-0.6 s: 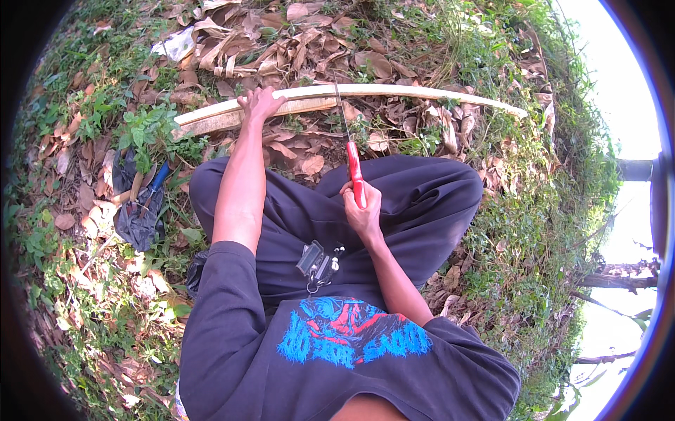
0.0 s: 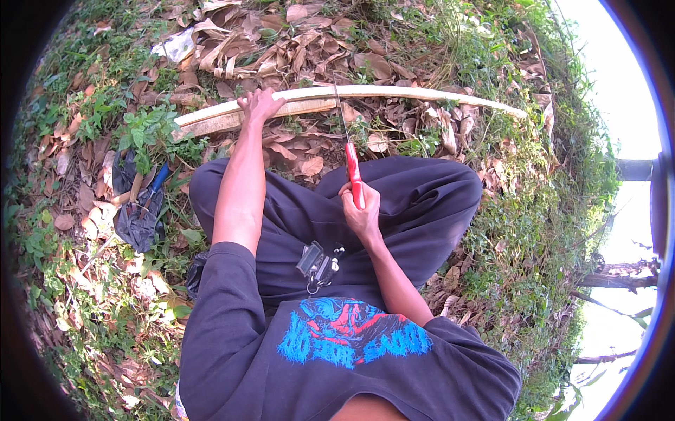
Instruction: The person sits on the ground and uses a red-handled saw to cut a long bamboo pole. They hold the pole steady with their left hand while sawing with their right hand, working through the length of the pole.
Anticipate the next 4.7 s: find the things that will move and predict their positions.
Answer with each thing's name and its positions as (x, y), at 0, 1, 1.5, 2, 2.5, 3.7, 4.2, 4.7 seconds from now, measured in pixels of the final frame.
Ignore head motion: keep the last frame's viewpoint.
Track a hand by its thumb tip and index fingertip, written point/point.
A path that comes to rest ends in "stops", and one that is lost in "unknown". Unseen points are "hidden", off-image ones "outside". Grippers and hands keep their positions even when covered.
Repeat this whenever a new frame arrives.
red-handled saw: (350, 154) (350, 152) (349, 152) (349, 151) (349, 151) (354, 142) (357, 137) (352, 135)

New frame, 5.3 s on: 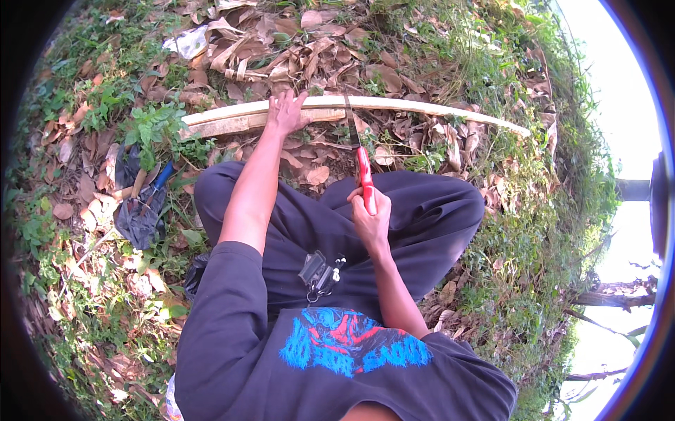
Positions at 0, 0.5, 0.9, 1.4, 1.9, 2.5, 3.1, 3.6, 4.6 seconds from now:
red-handled saw: (361, 154) (381, 153) (385, 153) (376, 153) (379, 158) (374, 155) (369, 157) (368, 141) (361, 151)
right hand: (357, 196)/(351, 200) (382, 190)/(373, 193) (389, 194)/(381, 197) (381, 192)/(373, 194) (381, 199)/(375, 200) (375, 193)/(368, 196) (370, 199)/(363, 200) (369, 182)/(361, 185) (361, 195)/(354, 200)

